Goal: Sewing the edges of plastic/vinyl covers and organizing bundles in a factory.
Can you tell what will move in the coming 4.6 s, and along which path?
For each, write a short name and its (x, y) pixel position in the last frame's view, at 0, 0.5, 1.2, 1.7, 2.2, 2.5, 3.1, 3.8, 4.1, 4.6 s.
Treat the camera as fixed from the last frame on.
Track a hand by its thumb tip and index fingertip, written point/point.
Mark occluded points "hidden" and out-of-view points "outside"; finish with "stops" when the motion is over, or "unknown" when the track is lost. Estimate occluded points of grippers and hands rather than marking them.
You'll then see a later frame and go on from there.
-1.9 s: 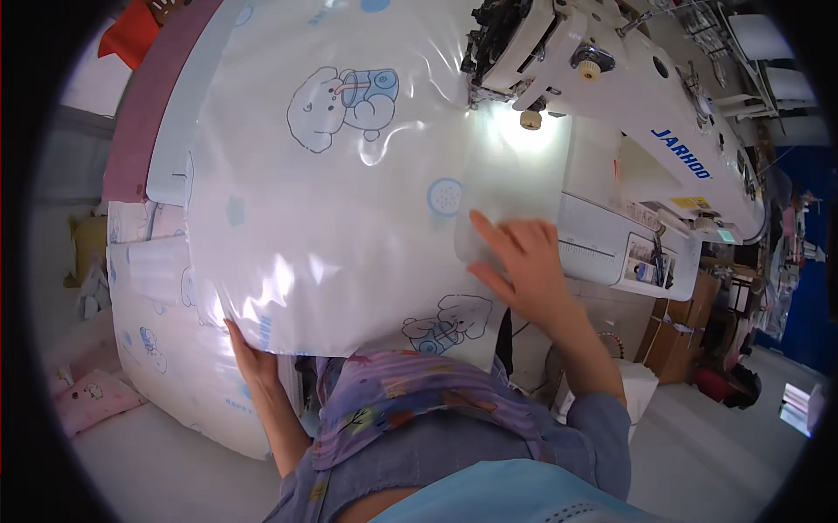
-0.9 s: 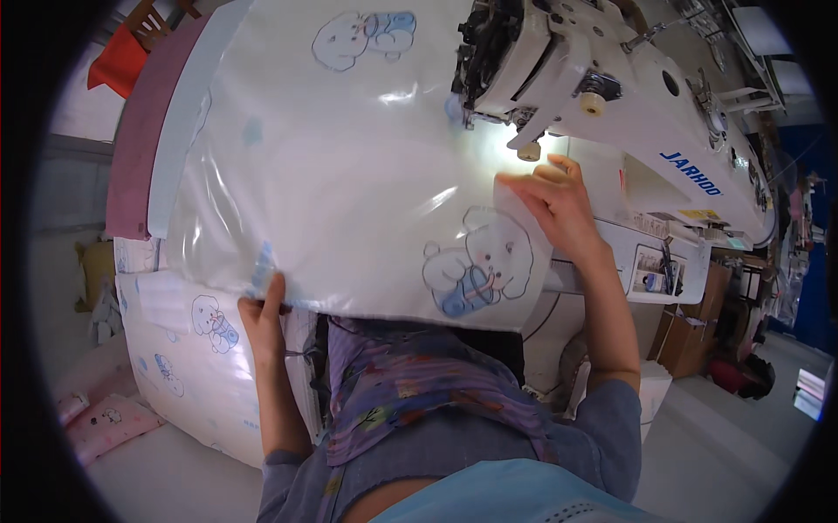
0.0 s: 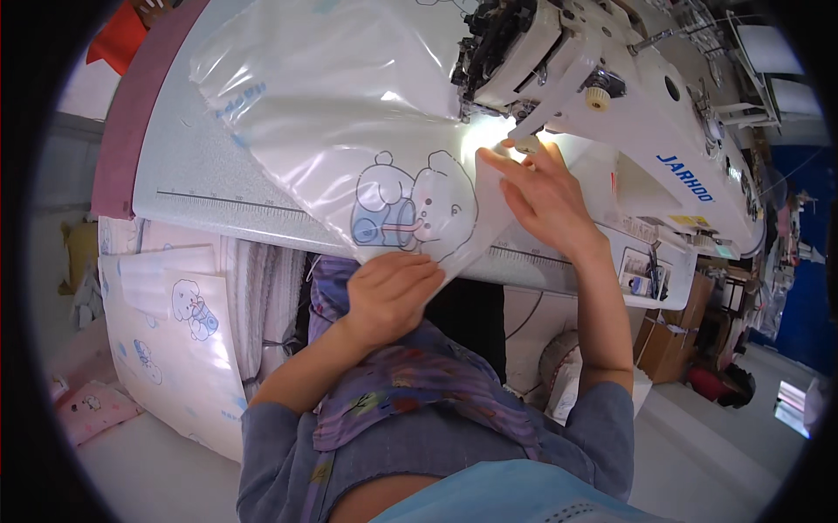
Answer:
white vinyl cover with puppy print: (360, 65) (406, 38) (417, 17) (292, 91) (280, 84) (287, 61) (310, 22) (309, 7) outside hidden
left hand: (419, 286)/(441, 275) (319, 164)/(333, 167) (393, 81)/(417, 89) (440, 184)/(452, 145) (450, 209)/(458, 144) (439, 201)/(458, 164) (414, 154)/(455, 159) (418, 106)/(425, 96) (383, 113)/(389, 84) (234, 312)/(216, 297)
right hand: (509, 186)/(487, 155) (477, 205)/(465, 169) (488, 171)/(489, 132) (503, 152)/(501, 133) (512, 143)/(514, 141) (513, 135)/(511, 124) (553, 117)/(563, 93) (577, 164)/(584, 143) (537, 215)/(536, 177) (479, 235)/(471, 203)

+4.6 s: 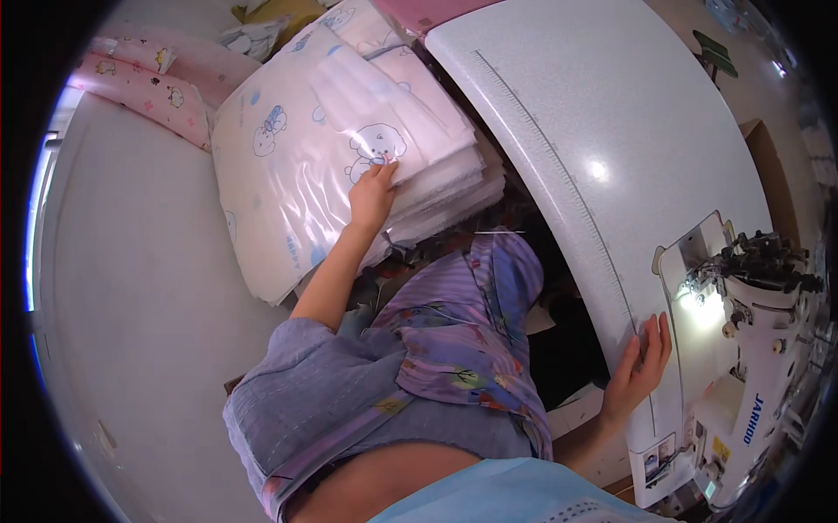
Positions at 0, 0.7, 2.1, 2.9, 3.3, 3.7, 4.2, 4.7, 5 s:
white vinyl cover with puppy print: (308, 150) (297, 154) (296, 149) (464, 115) (576, 136) (579, 131) (583, 127) (583, 137) (583, 136)
left hand: (392, 186)/(392, 161) (372, 180)/(370, 177) (351, 157)/(354, 156) (670, 135)/(660, 110) (665, 172)/(664, 150) (669, 139)/(667, 127) (677, 136)/(675, 120) (676, 148)/(669, 136) (678, 148)/(666, 135)
right hand: (640, 340)/(654, 317) (631, 328)/(642, 307) (626, 324)/(637, 304) (567, 237)/(612, 214) (548, 272)/(594, 257) (545, 275)/(590, 260) (537, 276)/(546, 268) (533, 284)/(532, 280) (536, 283)/(533, 278)

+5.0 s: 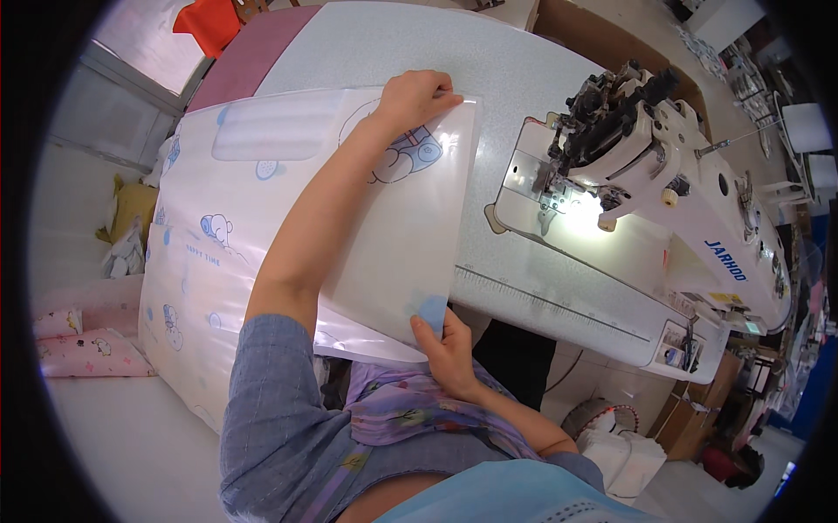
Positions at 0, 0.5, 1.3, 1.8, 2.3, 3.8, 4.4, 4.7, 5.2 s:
white vinyl cover with puppy print: (299, 222) (308, 251) (337, 273) (345, 254) (345, 260) (371, 232) (369, 202) stops
left hand: (456, 100)/(440, 99) (485, 175)/(489, 159) (534, 229)/(542, 203) (528, 206)/(536, 194) (348, 192)/(348, 177) (496, 295)/(518, 264) (497, 243)/(513, 221) (254, 294)/(254, 282) (187, 286)/(200, 266)
right hand: (415, 321)/(412, 317) (430, 369)/(437, 338) (445, 406)/(440, 378) (441, 407)/(440, 371) (467, 390)/(494, 362) (464, 371)/(481, 332) (483, 319)/(509, 278) (474, 352)/(513, 309) (475, 364)/(496, 323)

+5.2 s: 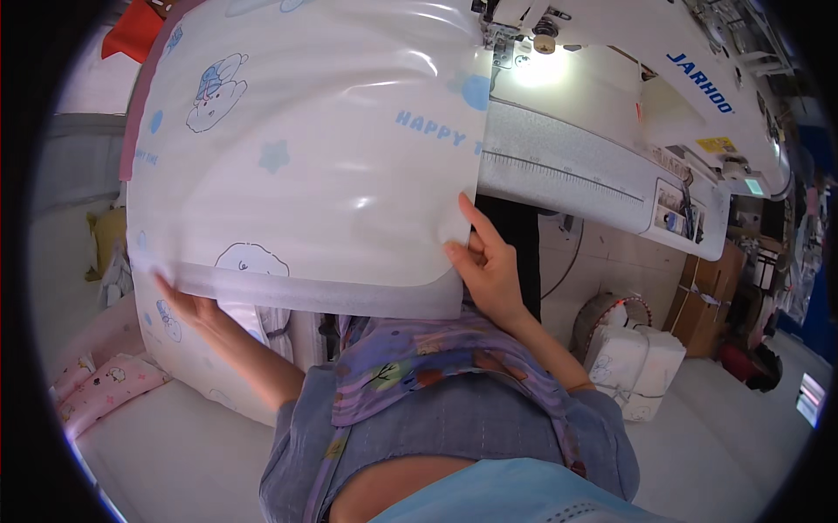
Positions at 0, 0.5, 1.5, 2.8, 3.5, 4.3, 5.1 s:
white vinyl cover with puppy print: (301, 111) (309, 77) (318, 18) (298, 161) (321, 131) (322, 113) (316, 109)
left hand: (162, 265)/(170, 241) (184, 205)/(192, 201) (202, 149)/(194, 165) (470, 108)/(479, 74) (478, 125)/(479, 89) (465, 144)/(473, 115) (199, 300)/(207, 271)
right hand: (451, 249)/(464, 199) (455, 202)/(467, 155) (457, 122)/(468, 75) (391, 251)/(391, 229) (436, 261)/(429, 239) (442, 241)/(438, 225) (435, 300)/(431, 287)

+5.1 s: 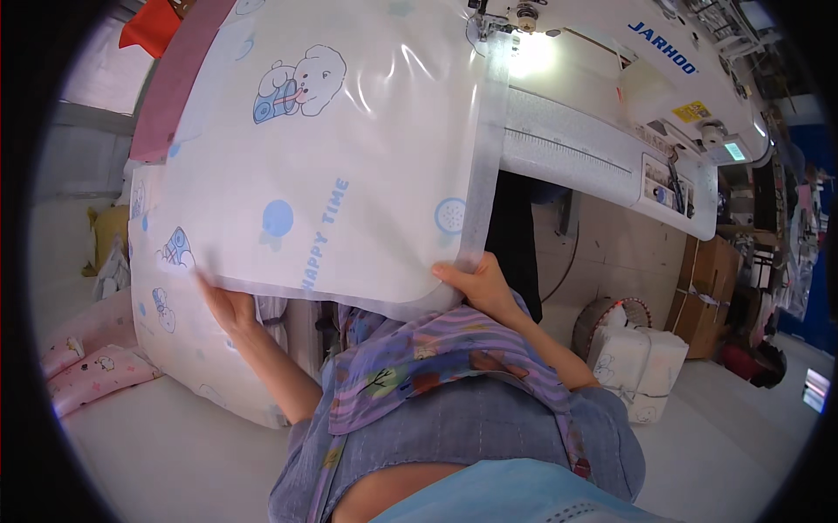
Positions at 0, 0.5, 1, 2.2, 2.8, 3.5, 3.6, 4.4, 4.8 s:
white vinyl cover with puppy print: (327, 92) (337, 59) (341, 41) outside (287, 71) (291, 130) (294, 125) (317, 75) (318, 78)
left hand: (196, 275)/(207, 248) (212, 209)/(220, 204) (212, 201)/(213, 198) (239, 131)/(228, 151) (344, 230)/(356, 237) (469, 100)/(469, 63) (473, 98)/(470, 61) (434, 155)/(445, 124) (420, 237)/(443, 205)
right hand: (435, 273)/(431, 263) (440, 219)/(435, 213) (467, 92)/(469, 60) (461, 105)/(470, 63) (342, 165)/(337, 158) (415, 211)/(408, 200) (427, 215)/(422, 201) (437, 224)/(428, 217) (446, 229)/(437, 211)

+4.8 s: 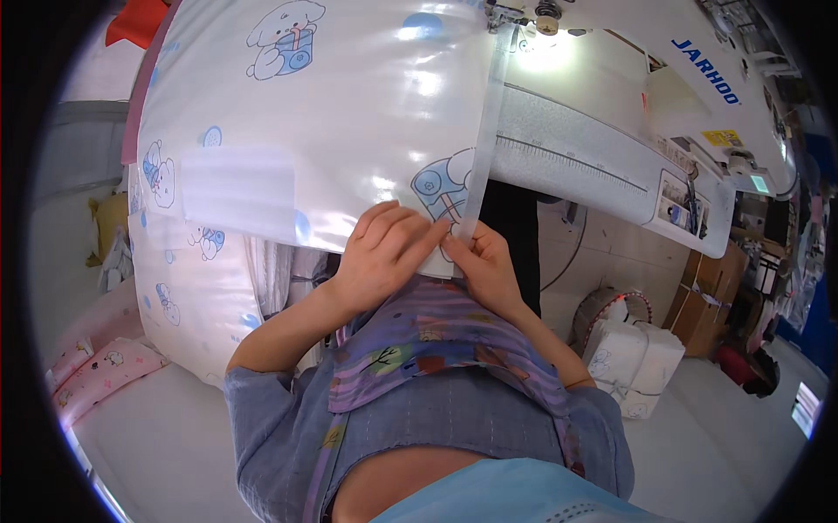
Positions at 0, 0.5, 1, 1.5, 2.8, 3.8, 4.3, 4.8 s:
white vinyl cover with puppy print: (304, 78) (312, 43) outside outside (307, 184) (315, 131) (313, 89) (327, 149)
left hand: (418, 252)/(442, 223) (413, 233)/(429, 214) (424, 133)/(449, 117) (436, 48)/(466, 38) (472, 65)/(483, 36) (443, 91)/(475, 81) (443, 36)/(470, 29) (449, 37)/(478, 22)
right hand: (445, 242)/(437, 221) (444, 223)/(453, 173) (478, 146)/(471, 113) (489, 92)/(485, 63) (414, 218)/(410, 202) (423, 230)/(422, 210) (431, 221)/(430, 200) (526, 224)/(523, 190)

